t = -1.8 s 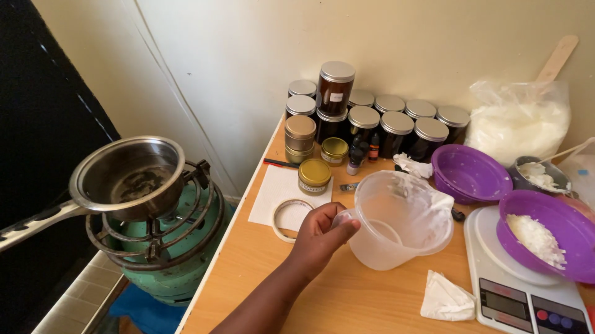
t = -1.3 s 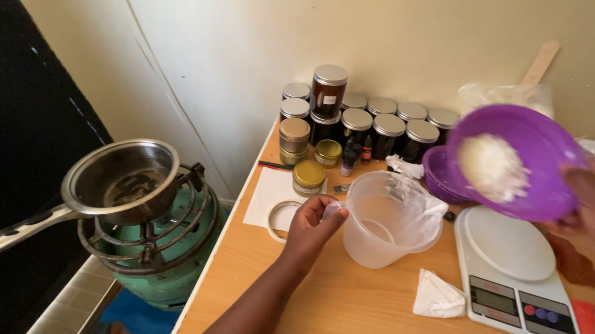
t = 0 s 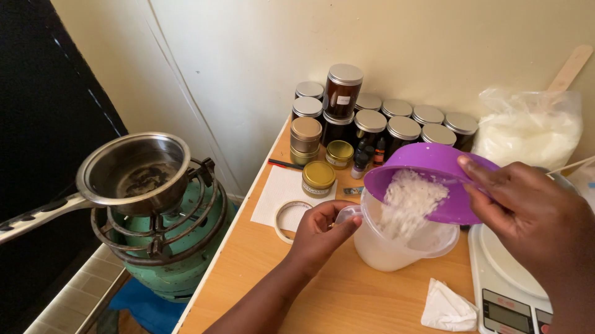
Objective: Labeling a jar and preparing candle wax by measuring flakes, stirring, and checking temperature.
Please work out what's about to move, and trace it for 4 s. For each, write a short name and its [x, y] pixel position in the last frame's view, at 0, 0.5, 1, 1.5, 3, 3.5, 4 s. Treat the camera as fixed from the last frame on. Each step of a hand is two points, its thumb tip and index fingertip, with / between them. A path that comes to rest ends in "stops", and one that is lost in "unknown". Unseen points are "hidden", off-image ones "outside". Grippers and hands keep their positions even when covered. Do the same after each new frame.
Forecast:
clear plastic measuring jug: [402, 232] [400, 233] [400, 230] [401, 230] [402, 225] [402, 226] [396, 214]
purple plastic bowl: [430, 183] [429, 183] [436, 188] [425, 183] [537, 174] [551, 211] [569, 258]
left hand: [361, 218]/[360, 212] [360, 221]/[360, 211] [357, 222]/[350, 185] [356, 225]/[357, 203] [357, 226]/[361, 204] [361, 228]/[359, 214] [359, 219]/[352, 214]
right hand: [475, 188]/[462, 159] [471, 211]/[470, 146] [461, 225]/[447, 159] [469, 219]/[442, 155] [559, 228]/[574, 195] unknown

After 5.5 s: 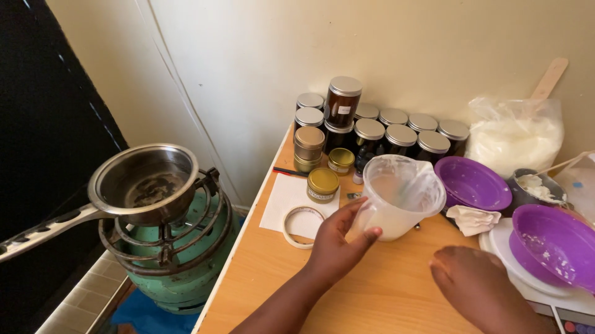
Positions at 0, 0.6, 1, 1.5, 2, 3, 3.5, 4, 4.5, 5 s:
clear plastic measuring jug: [398, 197] [418, 199] [418, 199] [418, 199] [418, 199] [418, 199] [418, 199] [413, 186] [451, 175] [456, 196]
roll of white tape: [303, 226] [303, 226] [303, 226] [345, 217] [346, 208] stops
steel saucepan with long handle: [144, 183] [144, 183] [144, 183] [144, 183] [144, 183] [146, 180] [153, 176] [247, 195] [366, 261] [425, 264]
left hand: [377, 228]/[368, 201] [383, 266]/[394, 223] [288, 210]/[295, 202] [294, 208]/[295, 219] [174, 186]/[167, 186] [27, 214]/[42, 221] [23, 207]/[34, 223] [122, 187]/[122, 204] [250, 202]/[241, 219] [311, 199]/[307, 217]
right hand: [433, 263]/[439, 271] [398, 259]/[426, 286] [324, 261]/[315, 245] [341, 238]/[340, 236] [299, 234]/[291, 224] [234, 199]/[228, 193] [261, 198]/[253, 192] [393, 202]/[401, 193] [479, 189]/[476, 187] [511, 212]/[510, 208]

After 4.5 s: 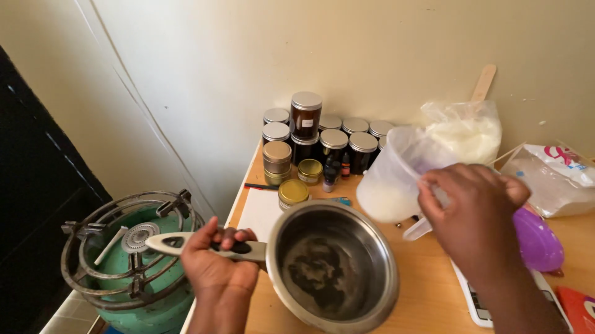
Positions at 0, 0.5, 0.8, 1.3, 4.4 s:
clear plastic measuring jug: [405, 176] [410, 195] [401, 211] [375, 207] [386, 223]
steel saucepan with long handle: [332, 265] [388, 261] [386, 246] [375, 234] [375, 234]
left hand: [219, 220]/[211, 238] [281, 211]/[279, 229] [278, 202]/[284, 218] [318, 239]/[293, 228] [337, 236]/[341, 222]
right hand: [427, 187]/[425, 185] [453, 205]/[452, 201] [434, 222]/[433, 223] [382, 223]/[387, 230] unknown

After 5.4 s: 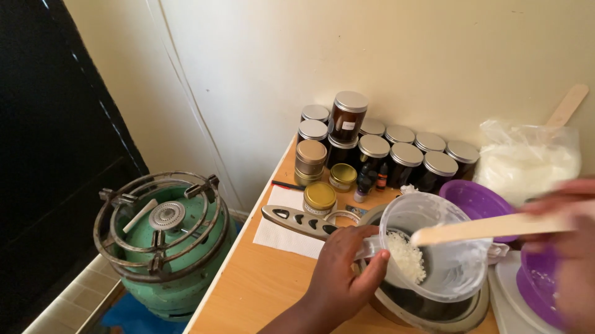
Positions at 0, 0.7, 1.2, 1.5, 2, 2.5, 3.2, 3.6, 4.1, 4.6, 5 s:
clear plastic measuring jug: [428, 249] [432, 261] [431, 262] [427, 259] [431, 267] [431, 269] [432, 272] [424, 269] stops
wooden stirring stick: [497, 227] [445, 237] [451, 238] [430, 253] [448, 255] [450, 249] [484, 253] [428, 257] [456, 263] [448, 280] [435, 252]
left hand: [384, 256]/[380, 235] [383, 258]/[384, 244] [384, 257]/[384, 246] [387, 262]/[383, 248] [392, 271]/[385, 253] [399, 273]/[386, 257] [390, 269]/[384, 249] [386, 260]/[385, 249] [386, 261]/[385, 253] [383, 255]/[385, 259] [385, 259]/[386, 253]
right hand: [524, 199]/[516, 188] [456, 233]/[439, 224] [462, 231]/[448, 223] [435, 242]/[424, 236] [471, 236]/[455, 241] [460, 236]/[454, 231] [501, 249]/[493, 246] [435, 256]/[422, 249] [462, 269]/[448, 262] [462, 287]/[426, 275] [444, 250]/[432, 244]

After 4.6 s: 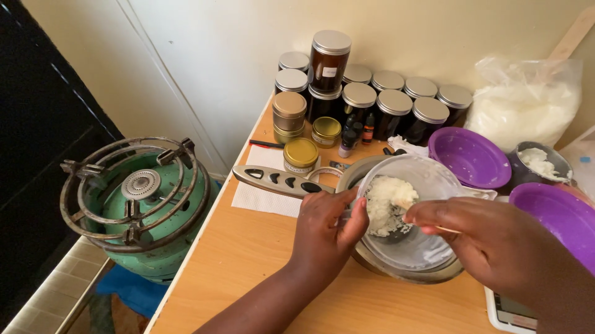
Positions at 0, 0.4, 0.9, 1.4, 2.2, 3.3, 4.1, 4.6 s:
wooden stirring stick: [431, 223] [418, 193] [434, 187] [430, 203] [425, 216] [414, 201] [408, 212] [428, 200]
left hand: [363, 201]/[367, 206] [366, 205]/[367, 200] [364, 205]/[365, 201] [361, 202]/[364, 201] [365, 205]/[367, 197] [361, 200]/[349, 225] [365, 205]/[359, 218] [362, 203]/[362, 213]
right hand: [446, 228]/[409, 219] [428, 191]/[415, 187] [446, 181]/[437, 177] [435, 201]/[415, 199] [432, 207]/[414, 211] [423, 192]/[410, 194] [416, 200]/[402, 206] [442, 209]/[423, 196]

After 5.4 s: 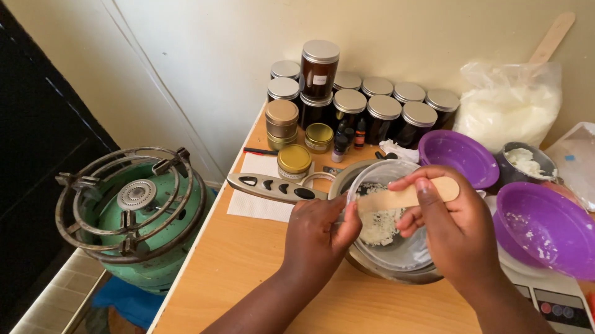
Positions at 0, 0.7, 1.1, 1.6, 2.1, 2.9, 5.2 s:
purple plastic bowl: [458, 158] [458, 158] [458, 158] [458, 158] [458, 158] [456, 161] outside
wooden stirring stick: [407, 197] [397, 222] [403, 236] [414, 214] [391, 253] stops
left hand: [352, 207]/[352, 219] [354, 208]/[352, 206] [351, 205]/[352, 212] [353, 207]/[356, 203] [343, 202]/[336, 225] [342, 201]/[341, 217] [339, 198]/[330, 225]
right hand: [422, 181]/[402, 185] [399, 211]/[390, 203] [428, 239]/[386, 225] [414, 219]/[397, 197] [500, 131]/[494, 143] [449, 146]/[438, 127] outside

